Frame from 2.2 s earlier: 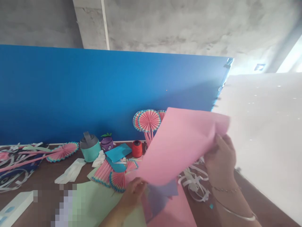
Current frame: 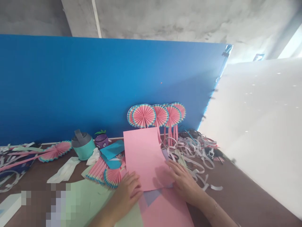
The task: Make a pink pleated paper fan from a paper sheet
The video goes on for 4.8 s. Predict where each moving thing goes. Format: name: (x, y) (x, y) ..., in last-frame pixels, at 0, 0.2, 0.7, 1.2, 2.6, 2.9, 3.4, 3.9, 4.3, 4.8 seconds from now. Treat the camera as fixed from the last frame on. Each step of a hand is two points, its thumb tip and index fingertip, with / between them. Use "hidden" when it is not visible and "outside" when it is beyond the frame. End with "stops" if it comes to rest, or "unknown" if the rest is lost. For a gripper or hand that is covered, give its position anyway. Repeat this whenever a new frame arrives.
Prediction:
left hand: (140, 191)/(142, 191) (139, 187)/(142, 190) (137, 185)/(140, 190) (134, 183)/(138, 186) (133, 179)/(134, 179) (134, 178)/(134, 179) (149, 202)/(158, 188) (153, 211)/(150, 184) (153, 210)/(149, 184) (150, 207)/(148, 183)
right hand: (178, 182)/(163, 173) (174, 183)/(167, 186) (168, 185)/(166, 186) (167, 181)/(167, 186) (168, 179)/(170, 185) (170, 180)/(170, 185) (169, 181)/(169, 185) (170, 181)/(170, 185) (169, 180)/(169, 185) (174, 179)/(172, 179)

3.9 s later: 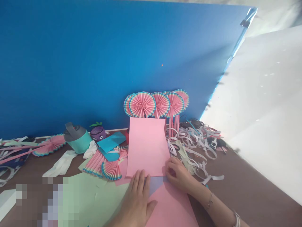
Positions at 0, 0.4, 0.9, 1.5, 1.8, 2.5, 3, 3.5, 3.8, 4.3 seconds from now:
left hand: (153, 201)/(150, 176) (153, 200)/(149, 176) (150, 197)/(148, 175) (150, 197)/(141, 174) (147, 197)/(136, 174) (131, 179)/(136, 177) (133, 176)/(135, 181) (133, 175)/(135, 181) (136, 179)/(151, 175) (139, 183)/(153, 178)
right hand: (170, 172)/(170, 176) (170, 171)/(170, 176) (175, 170)/(172, 170) (163, 183)/(154, 174) (171, 180)/(165, 177) (169, 174)/(166, 175) (171, 170)/(176, 179) (172, 171)/(175, 178) (172, 171)/(175, 177) (163, 173)/(170, 174)

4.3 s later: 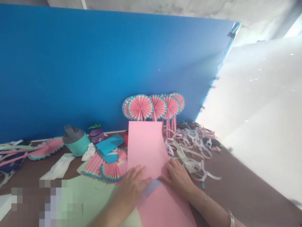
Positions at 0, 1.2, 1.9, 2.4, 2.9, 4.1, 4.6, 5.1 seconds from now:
left hand: (137, 184)/(151, 178) (136, 188)/(146, 183) (139, 179)/(141, 183) (140, 179)/(144, 180) (136, 177)/(140, 180) (131, 174)/(133, 177) (130, 174)/(132, 176) (134, 176)/(149, 170)
right hand: (161, 174)/(167, 174) (164, 174)/(168, 172) (162, 174)/(163, 180) (164, 175)/(163, 180) (164, 172)/(163, 177) (164, 168)/(168, 175) (165, 168)/(167, 175) (168, 168)/(168, 172)

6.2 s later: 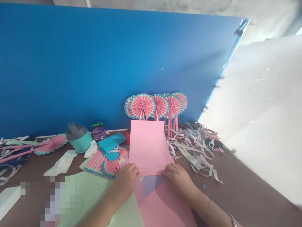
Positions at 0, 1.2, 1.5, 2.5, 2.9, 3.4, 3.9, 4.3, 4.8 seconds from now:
left hand: (133, 174)/(140, 176) (145, 188)/(148, 176) (141, 188)/(143, 176) (135, 175)/(139, 179) (134, 172)/(136, 176) (132, 171)/(135, 176) (132, 171)/(135, 173) (137, 180)/(145, 177) (136, 184)/(145, 173)
right hand: (167, 174)/(165, 179) (169, 179)/(160, 175) (172, 180)/(166, 181) (169, 170)/(168, 176) (167, 168)/(167, 171) (166, 166)/(170, 174) (167, 166)/(167, 167) (164, 174)/(159, 173) (166, 178)/(158, 174)

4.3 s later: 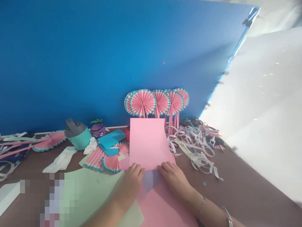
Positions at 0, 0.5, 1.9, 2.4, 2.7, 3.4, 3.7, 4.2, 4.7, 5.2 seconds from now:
left hand: (136, 177)/(145, 173) (136, 181)/(145, 170) (135, 166)/(138, 170) (135, 175)/(144, 170) (133, 176)/(141, 174) (136, 168)/(141, 171) (134, 173)/(141, 171) (142, 177)/(145, 167) (136, 178)/(138, 171) (140, 178)/(144, 166)
right hand: (164, 170)/(159, 170) (166, 174)/(158, 171) (169, 163)/(167, 167) (166, 168)/(162, 170) (165, 168)/(165, 173) (165, 164)/(164, 168) (166, 165)/(164, 169) (165, 172)/(157, 167) (177, 171)/(172, 173) (168, 168)/(164, 170)

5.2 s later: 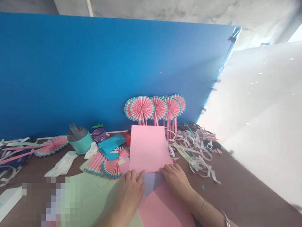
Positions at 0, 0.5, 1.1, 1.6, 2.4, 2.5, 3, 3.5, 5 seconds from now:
pink paper sheet: (149, 149) (150, 147) (138, 153) (132, 142) (126, 137) (126, 137) (126, 144) stops
dark-handled scissors: hidden hidden hidden hidden (187, 143) (185, 143) (161, 173) (157, 174) (157, 174)
left hand: (139, 183)/(144, 171) (139, 177)/(142, 180) (138, 178)/(139, 184) (125, 165)/(126, 159) (121, 160)/(123, 159) (121, 159)/(122, 158) (120, 159)/(123, 158) (123, 159)/(125, 159) (123, 159)/(124, 159)
right hand: (167, 172)/(163, 174) (167, 169)/(161, 171) (177, 151)/(172, 152) (178, 150)/(172, 147) (187, 146)/(183, 138) (181, 149)/(177, 143) (163, 183)/(159, 179) (160, 184)/(156, 183) (160, 186)/(157, 186)

